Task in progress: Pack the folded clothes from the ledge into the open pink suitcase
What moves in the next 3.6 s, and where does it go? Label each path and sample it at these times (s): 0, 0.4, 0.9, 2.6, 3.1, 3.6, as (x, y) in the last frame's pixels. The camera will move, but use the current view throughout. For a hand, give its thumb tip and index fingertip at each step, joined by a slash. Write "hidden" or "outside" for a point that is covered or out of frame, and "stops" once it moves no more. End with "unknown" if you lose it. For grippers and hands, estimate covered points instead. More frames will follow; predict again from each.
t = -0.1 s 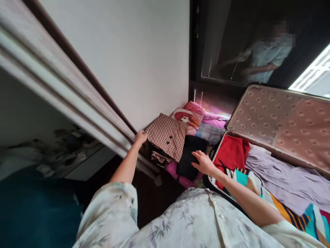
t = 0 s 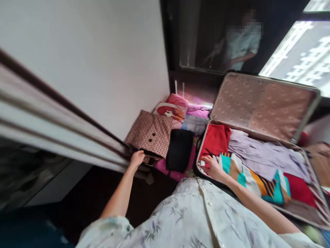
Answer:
lilac garment: (266, 157) (266, 157) (266, 157) (176, 105) (185, 119) (185, 119)
teal, orange and white garment: (253, 180) (253, 180) (255, 179) (254, 174) (250, 174) (237, 161)
left hand: (148, 152)/(146, 153) (202, 160)/(203, 156) (230, 171)/(223, 163) (200, 105)/(191, 101) (231, 172)/(223, 163) (233, 168)/(231, 166)
right hand: (203, 167)/(200, 160) (239, 182)/(237, 177) (269, 192)/(274, 183) (281, 180)/(283, 174) (266, 182)/(279, 182) (245, 177)/(243, 173)

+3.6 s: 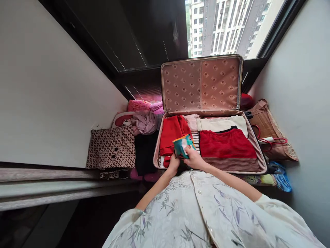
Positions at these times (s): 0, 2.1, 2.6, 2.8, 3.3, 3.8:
teal, orange and white garment: (183, 147) (172, 144) (129, 144) (127, 147) (153, 137) (153, 137)
bright red garment: (172, 133) (158, 131) (109, 183) (110, 185) (132, 139) (132, 139)
right hand: (188, 159)/(187, 156) (169, 145)/(172, 142) (122, 129)/(129, 126) (122, 131)/(127, 128) (159, 132)/(161, 122) (234, 154)/(247, 149)

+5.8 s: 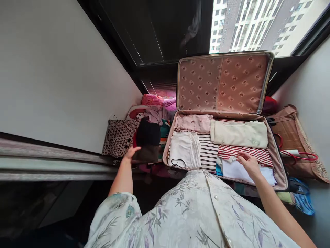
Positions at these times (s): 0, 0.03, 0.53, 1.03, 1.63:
dark red knit top with brown hem: (147, 140) (148, 142) (150, 149) stops
left hand: (142, 147)/(143, 146) (143, 149)/(142, 146) (181, 152)/(177, 143) (179, 155)/(177, 146) (173, 146)/(179, 145)
right hand: (237, 156)/(236, 154) (234, 157)/(233, 154) (194, 156)/(198, 153) unknown

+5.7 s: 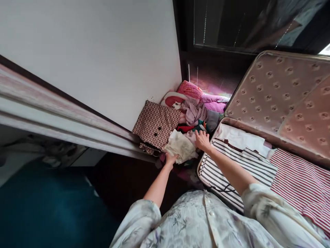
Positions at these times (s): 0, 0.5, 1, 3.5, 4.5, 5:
pale pink folded garment: (192, 138) (165, 157) stops
black and white striped garment: (241, 169) (241, 169) (241, 169) (222, 162) (219, 162) (219, 162)
red and white striped garment: (302, 187) (302, 187) (302, 187) hidden (266, 168) (266, 167)
right hand: (196, 139)/(195, 132) (250, 177)/(252, 170) (274, 205)/(274, 200) unknown

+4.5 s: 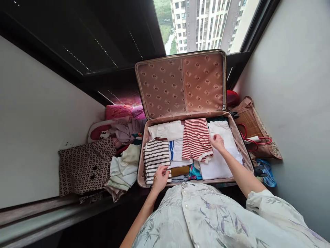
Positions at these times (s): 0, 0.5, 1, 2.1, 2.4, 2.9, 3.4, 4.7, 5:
black and white striped garment: (157, 161) (157, 161) (157, 162) (147, 186) (132, 198) hidden hidden hidden hidden
red and white striped garment: (196, 139) (188, 141) (175, 143) (144, 166) (119, 173) (119, 173) (112, 173) (117, 173) (117, 173)
small white folded garment: (166, 131) (166, 131) (166, 131) (166, 131) (166, 131) (166, 131) (161, 133) (157, 165) (161, 169)
left hand: (168, 171)/(169, 168) (159, 174)/(161, 171) (149, 176)/(150, 173) (122, 177)/(134, 173) (96, 179)/(117, 174) (109, 189)/(104, 187) (112, 181)/(112, 178) (154, 159)/(157, 156) (156, 163)/(159, 159)

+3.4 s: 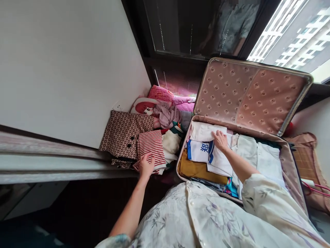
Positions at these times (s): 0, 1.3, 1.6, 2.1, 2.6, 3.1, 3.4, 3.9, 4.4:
small white folded garment: (207, 132) (202, 163) (204, 168) (205, 172) (215, 174) (220, 169) (214, 181) (211, 179) (212, 178)
bluish-white folded garment: (273, 189) (262, 191) (266, 193) (283, 177) (320, 190) (270, 174) (230, 172) (221, 168) (221, 168)
left hand: (153, 158)/(153, 154) (199, 155)/(199, 153) (201, 160)/(199, 156) (202, 165)/(199, 160) (210, 166)/(209, 162) (219, 159)/(225, 159) (210, 156)/(219, 159) (210, 163)/(211, 161) (211, 163)/(212, 160)
right hand: (215, 139)/(212, 134) (267, 191)/(263, 185) (268, 194)/(264, 189) (280, 174)/(280, 172) (313, 180)/(300, 171) (260, 168)/(251, 160) (234, 173)/(227, 159) (254, 168)/(266, 164) (263, 171)/(264, 162)

